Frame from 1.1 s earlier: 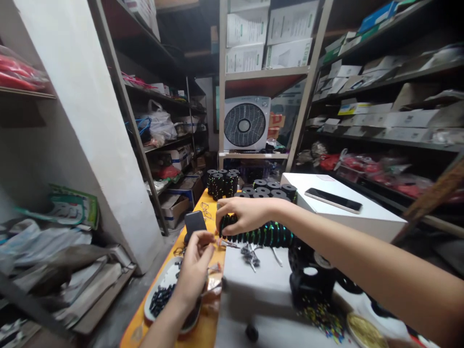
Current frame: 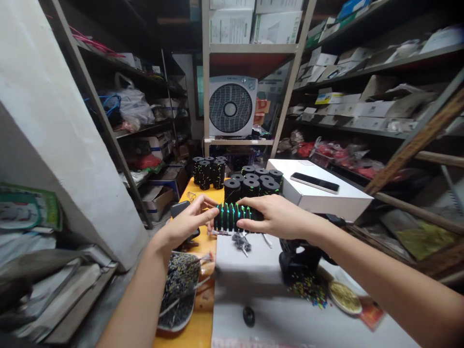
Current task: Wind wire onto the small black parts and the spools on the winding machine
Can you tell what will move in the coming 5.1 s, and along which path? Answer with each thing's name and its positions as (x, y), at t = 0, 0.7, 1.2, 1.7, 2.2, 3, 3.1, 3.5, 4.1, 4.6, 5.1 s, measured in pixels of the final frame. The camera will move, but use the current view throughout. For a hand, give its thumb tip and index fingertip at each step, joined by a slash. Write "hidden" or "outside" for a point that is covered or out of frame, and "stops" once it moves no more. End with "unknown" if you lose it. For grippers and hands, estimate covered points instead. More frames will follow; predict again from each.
row of black spools with green beads: (242, 217) (244, 218) (246, 218) (247, 218) (247, 218) (249, 220) (249, 218) (250, 218) (251, 217) stops
left hand: (220, 209)/(219, 210) (224, 202)/(227, 206) (236, 214)/(234, 209) (238, 219)/(234, 209) (241, 220)/(239, 210) (245, 211)/(242, 206) (249, 216)/(243, 206) (248, 218)/(242, 211) (248, 218)/(243, 212) (251, 218)/(245, 212) (256, 221)/(249, 207)
right hand: (238, 224)/(238, 212) (248, 211)/(241, 197) (237, 224)/(243, 219) (235, 210)/(236, 215) (244, 223)/(241, 211) (255, 235)/(243, 207) (255, 235)/(244, 208) (256, 236)/(246, 212) (258, 225)/(247, 211) (257, 222)/(246, 204) (257, 218)/(249, 210)

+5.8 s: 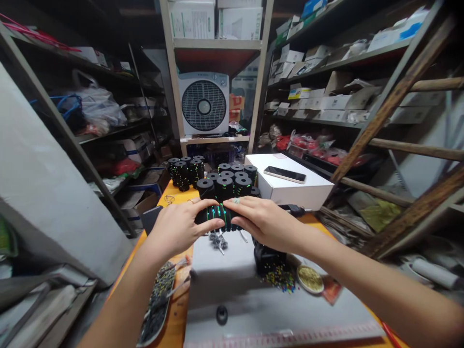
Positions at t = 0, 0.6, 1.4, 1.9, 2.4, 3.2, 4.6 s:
row of black spools with green beads: (221, 217) (227, 216) (227, 216) (228, 217) (229, 216) (228, 217) (232, 214)
left hand: (224, 220)/(216, 205) (229, 219)/(223, 203) (234, 222)/(228, 200) (236, 225)/(228, 207) (237, 223)/(228, 206) (242, 227)/(234, 204) (241, 225)/(233, 204)
right hand: (234, 219)/(223, 204) (236, 219)/(225, 202) (253, 211)/(240, 191) (238, 213)/(239, 216) (243, 223)/(234, 208) (259, 165)/(238, 182) (271, 208)/(252, 200)

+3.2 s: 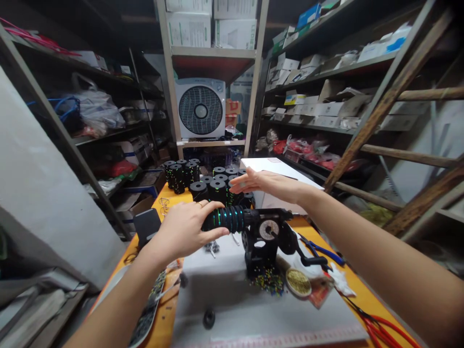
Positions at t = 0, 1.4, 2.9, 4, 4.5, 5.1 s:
row of black spools with green beads: (218, 219) (221, 217) (227, 216) (206, 222) stops
small black round nut: (209, 318) (209, 318) (209, 318) (209, 318) (190, 273) (168, 222)
left hand: (230, 229)/(224, 207) (229, 227)/(224, 207) (239, 226)/(231, 204) (192, 296)/(193, 278) (154, 228)/(159, 220) (160, 226)/(166, 216)
right hand: (247, 170)/(228, 186) (257, 211)/(239, 203) (240, 223)/(233, 207) (164, 234)/(176, 225) (168, 233)/(172, 222) (169, 233)/(177, 226)

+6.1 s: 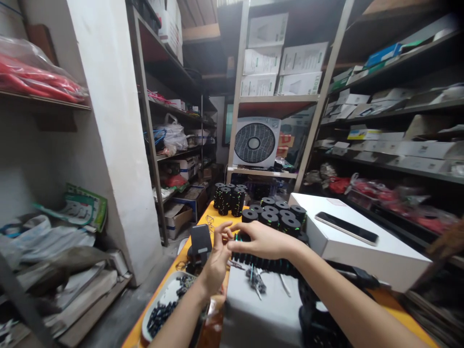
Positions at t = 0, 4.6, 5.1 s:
row of black spools with green beads: (265, 255) (254, 269) (254, 269)
left hand: (230, 239)/(230, 226) outside outside

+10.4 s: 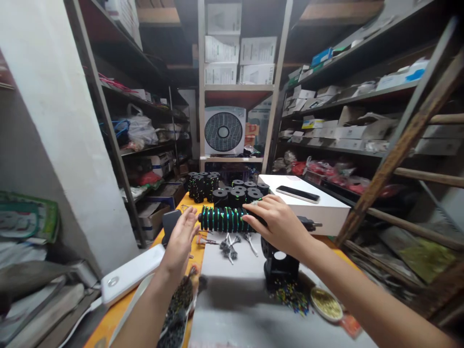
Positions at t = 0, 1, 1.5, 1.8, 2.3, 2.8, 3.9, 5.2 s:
left hand: (194, 212)/(199, 207) (250, 234)/(245, 234) (242, 240)/(237, 260) (242, 248)/(241, 269) (206, 235)/(203, 227) (217, 236)/(219, 251) (221, 231)/(234, 247) (237, 236)/(240, 251)
right hand: (246, 217)/(242, 209) (298, 300)/(288, 283) unknown

